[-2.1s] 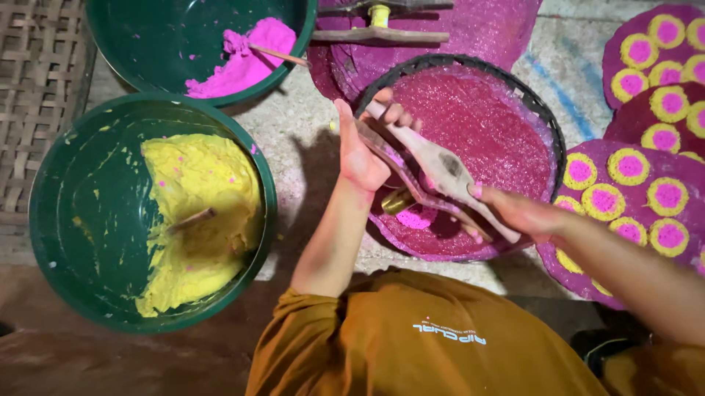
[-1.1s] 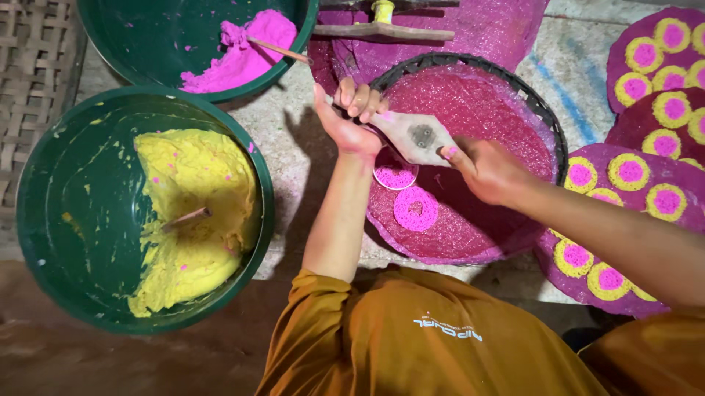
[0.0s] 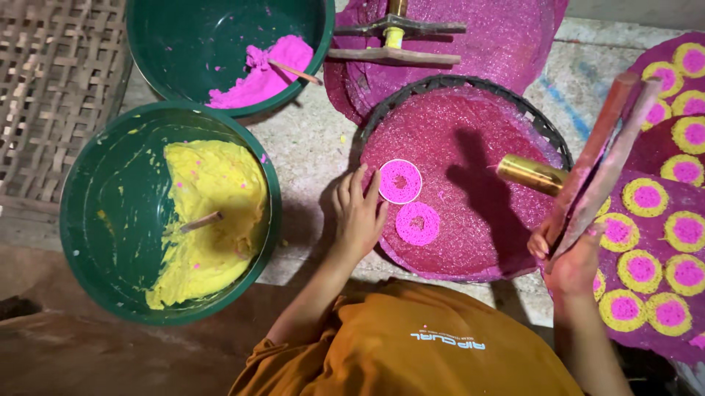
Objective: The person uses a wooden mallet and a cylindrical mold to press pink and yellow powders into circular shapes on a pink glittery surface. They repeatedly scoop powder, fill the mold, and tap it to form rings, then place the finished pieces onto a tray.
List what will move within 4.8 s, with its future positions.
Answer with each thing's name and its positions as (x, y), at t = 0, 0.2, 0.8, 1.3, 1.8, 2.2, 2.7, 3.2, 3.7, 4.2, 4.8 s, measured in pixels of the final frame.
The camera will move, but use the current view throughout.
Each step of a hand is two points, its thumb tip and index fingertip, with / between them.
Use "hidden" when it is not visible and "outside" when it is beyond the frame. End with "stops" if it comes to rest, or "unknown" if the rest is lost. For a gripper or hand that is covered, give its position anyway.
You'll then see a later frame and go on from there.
wooden press plunger with white piston: (608, 171) (621, 172) (638, 187) (559, 159) (402, 200) (177, 367) (128, 277) (207, 126) (184, 98) outside outside
wooden press mold with brass cylinder: (573, 181) (585, 182) (597, 196) (548, 203) (375, 224) (200, 324) outside (157, 173) (148, 148) (92, 51) (77, 36)
thin white ring: (399, 181) (398, 179) (402, 176) (418, 112) stops
wooden spatula with pink stains: (293, 70) (293, 70) (293, 70) (293, 70) (293, 70) (293, 70) (293, 70) (293, 70) (293, 70) (270, 50) (220, 84)
left hand: (387, 203)/(378, 171) (389, 205)/(381, 172) (402, 206)/(398, 140) (502, 236)/(527, 170) (326, 262)/(347, 236) (225, 336)/(255, 307) (49, 245)/(84, 210) (171, 203)/(183, 194) (165, 172)/(174, 162) (113, 36)/(69, 12) (98, 27)/(61, 5)
right hand: (609, 226)/(545, 232) (619, 237)/(555, 238) (627, 245)/(567, 250) (570, 222)/(524, 258) (418, 269)/(414, 260) (208, 386)/(215, 307) (154, 268)/(168, 248) (99, 147)/(48, 133) (143, 82)/(48, 74) (251, 44)/(251, 44) (184, 85)/(164, 70)

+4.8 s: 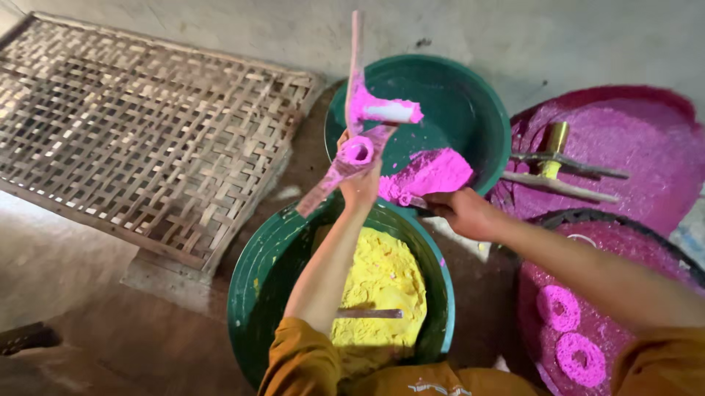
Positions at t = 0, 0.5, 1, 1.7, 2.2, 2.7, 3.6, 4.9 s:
wooden press plunger with white piston: (363, 108) (419, 173) (416, 209) (432, 223) (428, 226) (381, 163) (311, 124) outside
wooden press mold with brass cylinder: (356, 154) (384, 228) (377, 261) (390, 269) (386, 274) (365, 227) (306, 183) outside
wooden spatula with pink stains: (424, 202) (494, 187) (527, 250) (530, 274) (508, 290) (428, 258) (463, 189) (562, 220)
left hand: (378, 152)/(355, 131) (402, 234)/(389, 190) (400, 264)/(386, 218) (416, 278)/(413, 236) (409, 275)/(409, 237) (382, 222)/(373, 191) (335, 189)/(329, 177) outside/(678, 379)
right hand: (432, 212)/(416, 195) (482, 217)/(462, 206) (509, 292)/(464, 264) (466, 301)/(449, 283) (451, 305)/(435, 279) (432, 280)/(422, 241) (468, 194)/(463, 178) outside

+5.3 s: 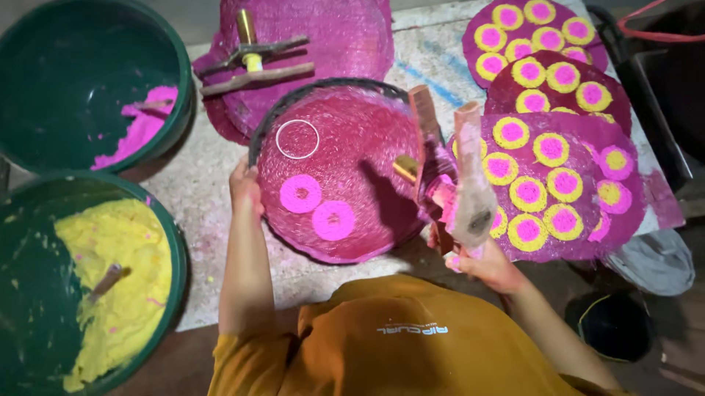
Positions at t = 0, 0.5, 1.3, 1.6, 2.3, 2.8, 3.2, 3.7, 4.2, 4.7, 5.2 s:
wooden press plunger with white piston: (471, 198) (465, 164) (345, 196) (324, 166) (297, 163) (295, 173) (304, 145) (394, 128) (437, 140) (446, 146) (449, 147)
wooden press mold with brass cylinder: (432, 181) (419, 155) (318, 230) (310, 199) (282, 186) (278, 196) (276, 157) (356, 139) (396, 139) (407, 143) (410, 144)
thin white ring: (297, 139) (297, 139) (297, 139) (297, 139) (297, 139) (297, 139) (297, 139) (311, 207) (307, 209) (307, 208) (288, 189)
left hand: (257, 165)/(258, 149) (310, 230)/(302, 208) (203, 179)/(245, 146) (219, 163)/(225, 150) (208, 151)/(216, 147) (206, 160)/(214, 157) (226, 146)/(239, 140) (307, 221)/(312, 208) (301, 219)/(298, 215) (290, 225)/(292, 192) (292, 211)/(252, 167)
right hand: (453, 264)/(436, 229) (446, 229)/(426, 207) (389, 211)/(378, 243) (367, 168)/(374, 203) (324, 171)/(343, 185) (325, 180)/(347, 206) (329, 158)/(329, 161) (410, 168)/(378, 163) (448, 179)/(412, 177) (458, 185)/(416, 178) (460, 188)/(419, 189)

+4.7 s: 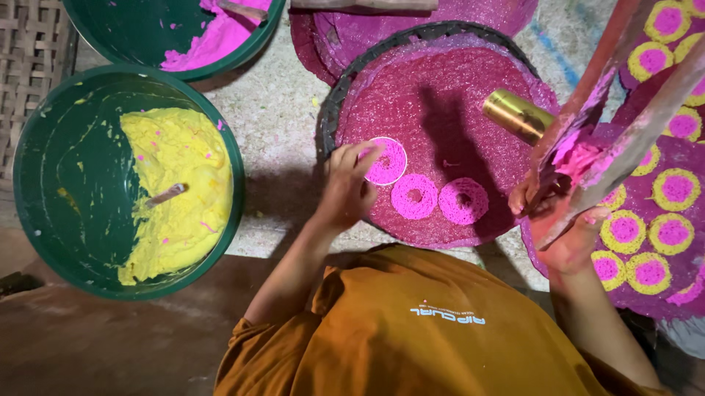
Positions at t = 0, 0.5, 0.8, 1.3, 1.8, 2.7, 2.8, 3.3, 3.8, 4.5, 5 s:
wooden press plunger with white piston: (611, 160) (612, 161) (620, 161) (635, 165) (612, 143) (405, 124) (392, 121) (392, 116) (374, 123) (389, 101) (393, 100)
wooden press mold with brass cylinder: (556, 137) (557, 139) (567, 138) (578, 142) (552, 136) (384, 154) (373, 148) (368, 136) (355, 142) (365, 119) (372, 124)
thin white ring: (382, 161) (374, 137) (201, 29) (385, 109) (377, 143) stops
left hand: (367, 180)/(382, 146) (378, 168)/(352, 108) (212, 50)/(171, 17) (374, 123)/(377, 107) (360, 168)/(352, 142) (285, 73)/(314, 84) (266, 72)/(297, 86) (285, 73)/(307, 85) (270, 77)/(293, 91) (322, 73)/(344, 35) (311, 53)/(327, 59)
right hand: (610, 216)/(542, 180) (608, 219)/(539, 194) (607, 221)/(546, 201) (616, 222)/(553, 199) (594, 214)/(534, 191) (442, 130)/(457, 181) (427, 131)/(449, 174) (418, 127)/(432, 139) (406, 132)/(425, 159) (423, 117)/(430, 129) (425, 115)/(439, 140)

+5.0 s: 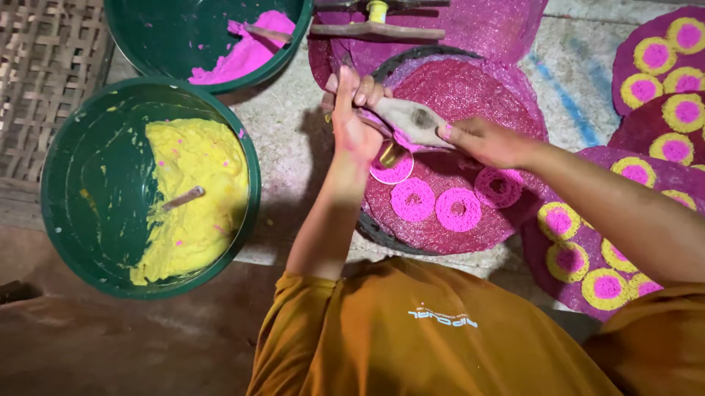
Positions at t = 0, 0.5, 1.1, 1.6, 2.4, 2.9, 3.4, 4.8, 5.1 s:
wooden press plunger with white piston: (413, 119) (417, 115) (424, 118) (189, 369) outside (113, 73) (149, 108) (11, 183) (17, 174)
wooden press mold with brass cylinder: (392, 140) (399, 139) (379, 138) (151, 327) (25, 12) (133, 144) (106, 174) outside (5, 258)
left hand: (341, 74)/(354, 80) (352, 61)/(367, 78) (377, 173)/(369, 130) (230, 326)/(247, 327) (31, 26)/(74, 15) (142, 174)/(156, 153) (121, 202)/(130, 175) outside outside
right hand: (442, 133)/(454, 157) (449, 133)/(457, 147) (457, 161)/(450, 160) (219, 366)/(252, 309) outside (66, 40)/outside (44, 139)/outside (72, 202)/(46, 191) (87, 166)/(70, 154)

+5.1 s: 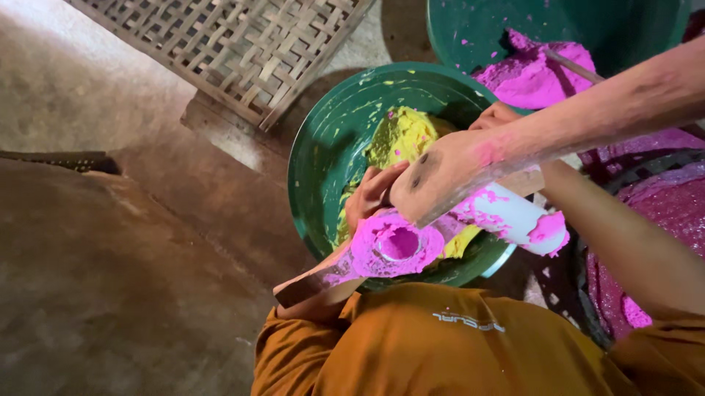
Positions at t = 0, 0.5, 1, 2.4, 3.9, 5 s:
wooden press plunger with white piston: (468, 176) (341, 133) (381, 132) (389, 103) (380, 163) (382, 146)
wooden press mold with brass cylinder: (397, 244) (340, 215) (363, 208) (364, 186) (329, 238) (340, 228)
wooden spatula with pink stains: (575, 68) (575, 68) (567, 68) (632, 186) (443, 262) (446, 278)
left hand: (408, 203)/(399, 169) (354, 176)/(359, 154) (348, 156)/(370, 140) (384, 161)/(362, 125) (357, 198)/(328, 165) (359, 187)/(332, 159)
right hand: (444, 167)/(426, 145) (495, 177)/(482, 167) (610, 67)/(590, 68) (646, 213)/(635, 166) (442, 328)/(421, 310) (471, 385)/(459, 361)

